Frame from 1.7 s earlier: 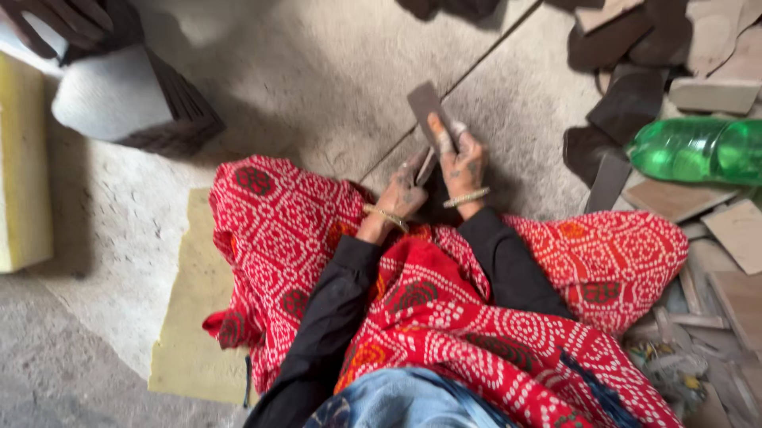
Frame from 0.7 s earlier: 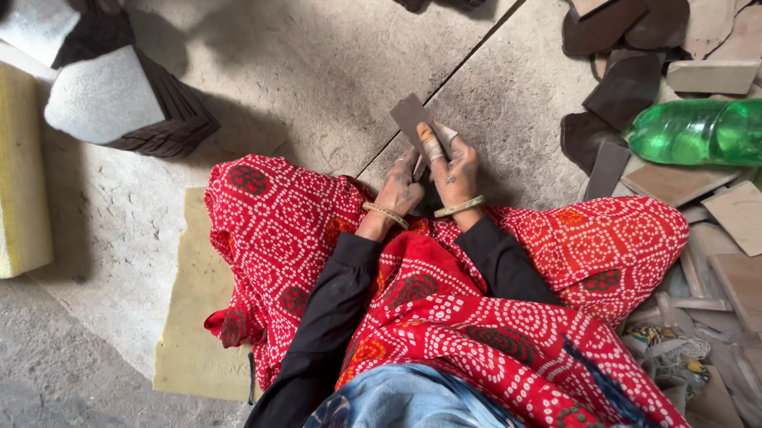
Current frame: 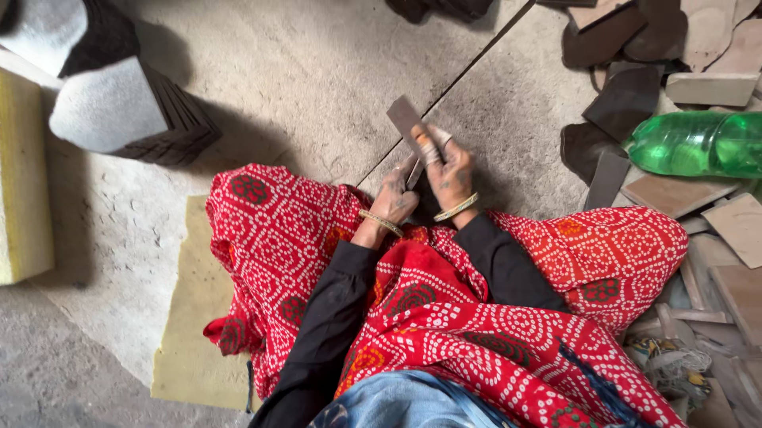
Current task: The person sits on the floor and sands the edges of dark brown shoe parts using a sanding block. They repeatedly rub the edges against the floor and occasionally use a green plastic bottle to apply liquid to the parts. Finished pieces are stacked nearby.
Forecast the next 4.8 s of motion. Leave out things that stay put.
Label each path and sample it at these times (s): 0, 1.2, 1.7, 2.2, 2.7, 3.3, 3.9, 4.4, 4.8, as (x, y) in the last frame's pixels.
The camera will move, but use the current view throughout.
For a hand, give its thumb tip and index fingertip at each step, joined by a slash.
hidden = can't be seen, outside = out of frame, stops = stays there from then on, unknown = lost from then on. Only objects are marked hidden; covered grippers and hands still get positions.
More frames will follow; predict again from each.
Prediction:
rectangular sanding block: (410, 125) (370, 174) (340, 158) (388, 150) (378, 149) (343, 155) (362, 129) (333, 148) (362, 114)
dark brown arch-shaped piece: (416, 174) (367, 202) (349, 206) (367, 178) (387, 152) (368, 150) (332, 158) (349, 156) (340, 153)
left hand: (407, 198)/(417, 153) (376, 207)/(390, 197) (362, 199)/(367, 171) (373, 186)/(349, 127) (329, 138)/(384, 129) (305, 144)/(347, 124) (271, 147)/(329, 118) (277, 142)/(344, 119) (287, 129)/(343, 113)
right hand: (422, 133)/(425, 120) (399, 201)/(387, 181) (385, 210)/(374, 176) (409, 199)/(417, 157) (370, 194)/(375, 161) (325, 200)/(335, 151) (313, 195)/(335, 142) (324, 207)/(306, 159) (329, 194)/(329, 139)

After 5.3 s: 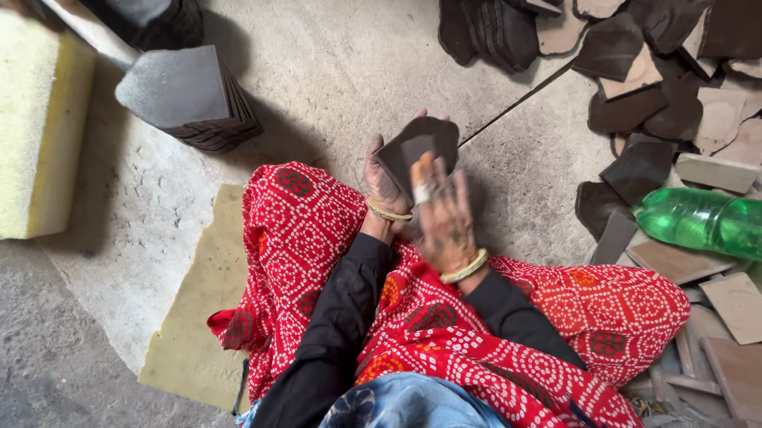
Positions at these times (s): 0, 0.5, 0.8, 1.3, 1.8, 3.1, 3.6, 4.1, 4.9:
rectangular sanding block: (420, 160) (437, 133) (466, 121) hidden hidden (422, 222) stops
dark brown arch-shaped piece: (418, 151) (408, 152) (417, 155) (420, 138) (211, 36) hidden (187, 85) stops
green plastic bottle: (712, 222) (712, 222) (712, 222) (712, 222) (712, 222) (712, 222) outside (679, 182) outside
left hand: (375, 139)/(426, 114) (373, 142)/(413, 107) (370, 142)/(420, 102) (389, 147)/(401, 93) (300, 114)/(318, 94) (342, 120)/(354, 120) (424, 146)/(425, 152) (418, 133)/(424, 133) (408, 112)/(412, 107)
right hand: (406, 203)/(426, 148) (408, 192)/(429, 142) (460, 149)/(467, 113) (394, 141)/(398, 124) (202, 105)/outside outside outside unknown

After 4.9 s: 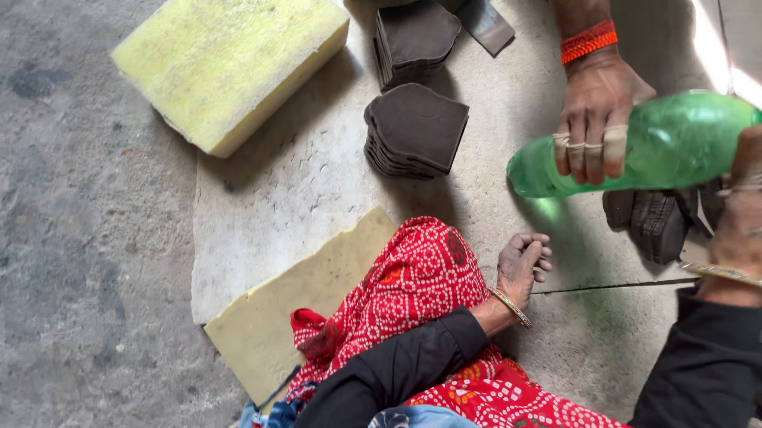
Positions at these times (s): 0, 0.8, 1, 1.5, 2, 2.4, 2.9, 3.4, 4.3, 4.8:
dark brown arch-shaped piece: (418, 124) (418, 124) (415, 129) (413, 128) (401, 156) stops
green plastic bottle: (649, 145) (539, 44) (539, 44) (539, 44) (539, 44) hidden hidden hidden hidden hidden
left hand: (539, 243)/(543, 240) (338, 100)/(360, 74) (355, 109)/(369, 82) (363, 110)/(372, 87) (340, 236)/(343, 225) (401, 184)/(419, 106) (407, 183)/(470, 98) (400, 184)/(469, 106) (404, 188)/(442, 137) (434, 211)/(485, 149)
right hand: (734, 117)/(735, 127) (509, 178)/(485, 137) (488, 161)/(460, 128) (482, 162)/(457, 130) (506, 314)/(512, 298) (506, 344)/(511, 333) (506, 345)/(510, 334) stops

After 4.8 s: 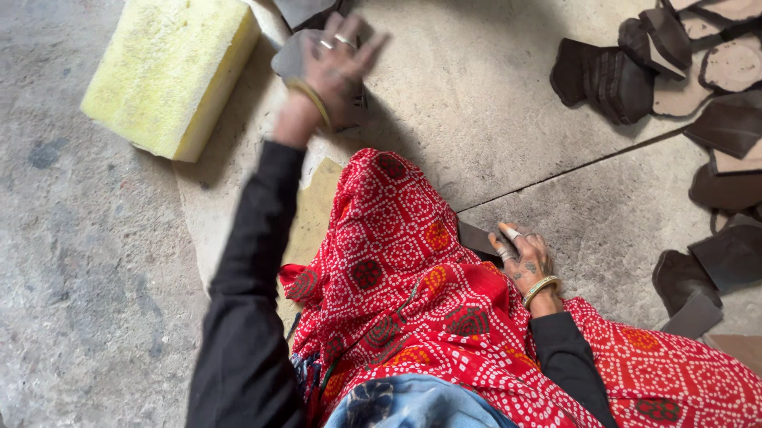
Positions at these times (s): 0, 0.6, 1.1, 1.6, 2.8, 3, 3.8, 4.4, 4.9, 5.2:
rectangular sanding block: (480, 240) (481, 247) (543, 261) hidden (553, 229) (559, 245) (551, 188) (518, 205) (522, 198) (523, 197)
dark brown arch-shaped piece: (729, 257) (729, 257) (729, 257) (683, 257) (547, 206) (546, 211) (531, 200) (548, 203) (549, 199) (550, 194)
left hand: (376, 126)/(393, 47) (467, 244)/(475, 229) (571, 221)/(578, 212) (642, 249)/(627, 227) (503, 236)/(511, 198) (502, 230)/(509, 196) (496, 224)/(499, 200) (492, 214)/(490, 204) (495, 210)/(495, 200) (497, 207)/(496, 199)
right hand: (495, 240)/(503, 225) (476, 251)/(487, 238) (533, 263)/(536, 258) (549, 253)/(544, 253) (554, 246)/(560, 234) (553, 260)/(559, 246) (523, 218)/(537, 199) (522, 225)/(521, 196) (520, 233)/(522, 201) (519, 225)/(522, 196)

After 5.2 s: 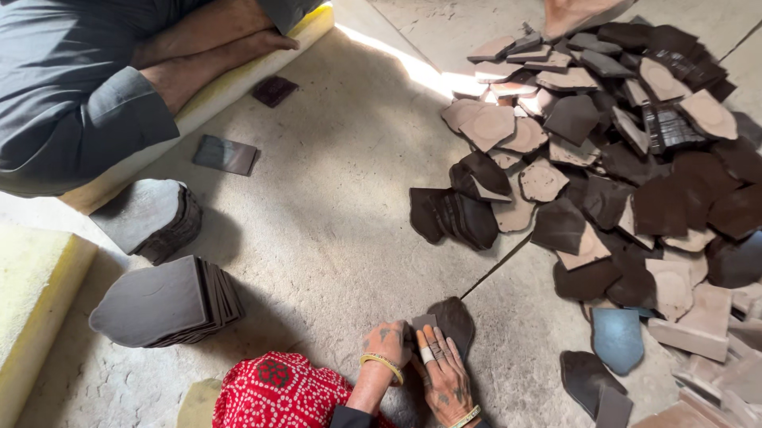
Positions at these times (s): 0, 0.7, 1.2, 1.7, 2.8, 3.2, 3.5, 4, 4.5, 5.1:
rectangular sanding block: (426, 332) (424, 332) (423, 332) (444, 325) (430, 350) (452, 344) (447, 323) (417, 331) (409, 309) (424, 312)
dark brown arch-shaped piece: (450, 326) (449, 330) (448, 332) (435, 335) (439, 338) (436, 335) (429, 323) (418, 322) stops
left hand: (407, 342)/(403, 332) (407, 350)/(404, 335) (408, 352)/(404, 335) (415, 367)/(407, 330) (406, 371)/(398, 358) (408, 372)/(400, 357) (417, 356)/(399, 336) (390, 358)/(380, 329) (392, 364)/(387, 352) (400, 351)/(392, 337)
right hand: (433, 363)/(425, 330) (420, 363)/(422, 332) (422, 365)/(421, 332) (433, 348)/(443, 324) (419, 369)/(432, 336) (434, 369)/(450, 341) (434, 333)/(444, 309) (408, 358)/(413, 325) (408, 341)/(407, 311) (416, 342)/(421, 311)

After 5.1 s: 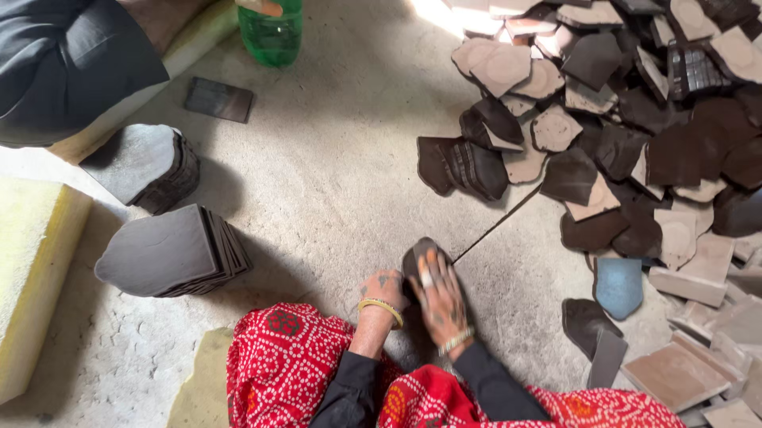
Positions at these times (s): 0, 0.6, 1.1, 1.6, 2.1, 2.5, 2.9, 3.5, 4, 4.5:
right hand: (419, 285)/(425, 256) (420, 296)/(422, 269) (417, 295)/(421, 268) (418, 298)/(422, 269) stops

